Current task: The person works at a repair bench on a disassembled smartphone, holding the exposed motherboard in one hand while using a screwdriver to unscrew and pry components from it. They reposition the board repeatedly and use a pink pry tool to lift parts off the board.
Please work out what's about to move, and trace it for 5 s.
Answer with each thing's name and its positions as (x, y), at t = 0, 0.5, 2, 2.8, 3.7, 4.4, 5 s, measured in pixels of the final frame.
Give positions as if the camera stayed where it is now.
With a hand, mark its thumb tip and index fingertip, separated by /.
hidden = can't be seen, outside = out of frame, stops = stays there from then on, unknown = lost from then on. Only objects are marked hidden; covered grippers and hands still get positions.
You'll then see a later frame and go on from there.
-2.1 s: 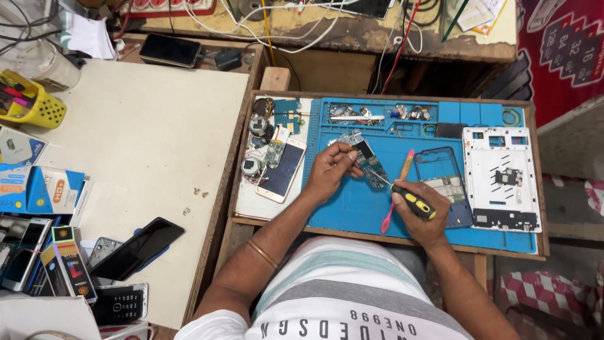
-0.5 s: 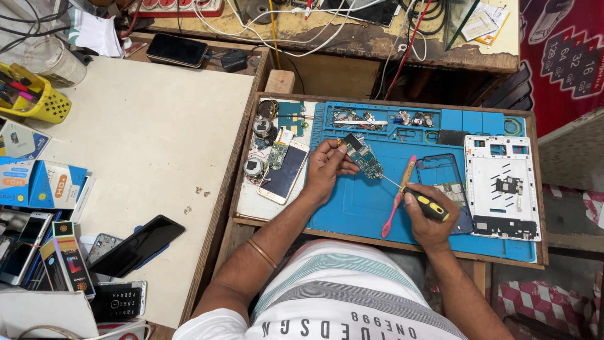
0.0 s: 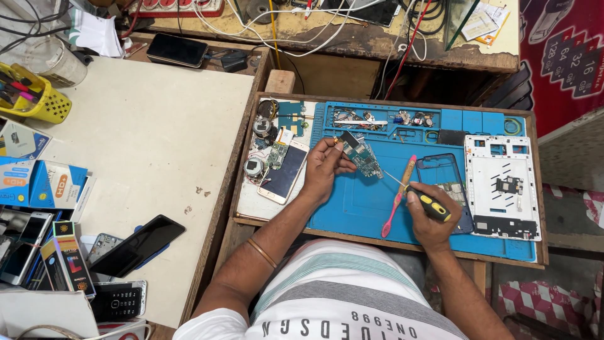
green phone motherboard: (361, 155) (364, 158) (365, 160) (365, 160) (367, 165) (359, 154) (383, 183)
black and yellow screwdriver: (422, 197) (426, 197) (410, 199) (409, 198) (408, 198) (422, 198) (404, 197)
left hand: (341, 144)/(345, 146) (345, 147)/(350, 149) (348, 149)/(353, 150) (349, 149)/(354, 150) (351, 156)/(354, 155) (339, 144)/(344, 146) (366, 172)/(371, 173)
right hand: (412, 194)/(412, 183) (414, 193)/(416, 182) (399, 199)/(402, 187) (397, 199)/(400, 186) (395, 200)/(401, 187) (409, 196)/(412, 186) (391, 200)/(395, 184)

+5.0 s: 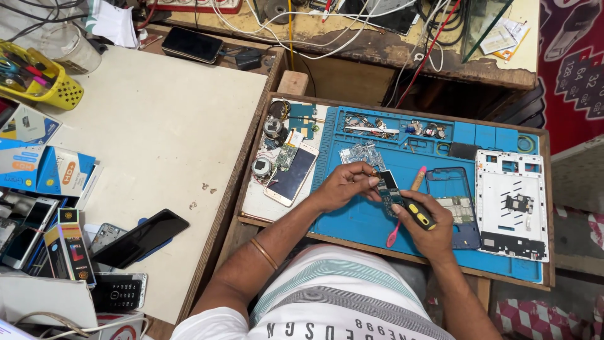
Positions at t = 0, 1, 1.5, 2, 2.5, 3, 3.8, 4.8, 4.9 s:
green phone motherboard: (390, 192) (387, 168) (382, 162) (379, 162) (364, 158) (357, 158) (360, 156) (369, 157) (370, 156)
black and yellow screwdriver: (412, 208) (440, 196) (425, 204) (425, 207) (394, 209) (349, 218) stops
pink toothbrush: (406, 207) (406, 207) (406, 207) (406, 207) (406, 207) (406, 207) (405, 206) (403, 186) (392, 189)
left hand: (373, 180)/(378, 181) (366, 169)/(366, 170) (361, 166)/(361, 167) (360, 162)/(361, 164) (346, 153)/(345, 155) (340, 150)/(339, 149) (344, 148)/(345, 144) (350, 154)/(347, 150) (350, 153)/(347, 150)
right hand: (396, 210)/(402, 194) (426, 197)/(438, 184) (411, 206)/(421, 190) (411, 206)/(417, 191) (382, 214)/(386, 198) (413, 212)/(400, 197) (409, 209)/(408, 203) (408, 198)/(406, 183) (402, 201)/(400, 186)

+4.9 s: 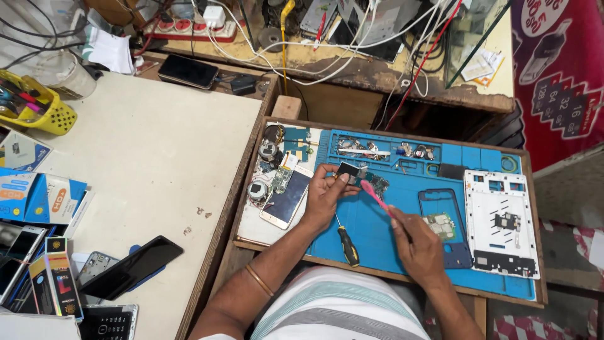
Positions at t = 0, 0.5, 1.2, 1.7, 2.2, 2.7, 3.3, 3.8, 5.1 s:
green phone motherboard: (363, 178) (365, 181) (354, 173) (367, 187) (371, 190) (358, 179) (359, 183) (357, 190) (376, 188)
pink toothbrush: (387, 210) (399, 205) (395, 211) (389, 214) (389, 214) (394, 212) (395, 210) (391, 219) (408, 189)
left hand: (344, 175)/(341, 171) (348, 178)/(347, 173) (337, 169)/(335, 164) (353, 182)/(352, 176) (353, 183)/(353, 177) (342, 173)/(342, 166) (345, 174)/(346, 165) (347, 177)/(350, 171) (357, 182)/(356, 177)
right hand: (396, 222)/(394, 207) (404, 218)/(403, 203) (402, 222)/(400, 209) (395, 225)/(392, 211) (395, 225)/(393, 211) (399, 223)/(397, 210) (401, 222)/(400, 208) (399, 228)/(395, 214) (391, 203)/(391, 204)

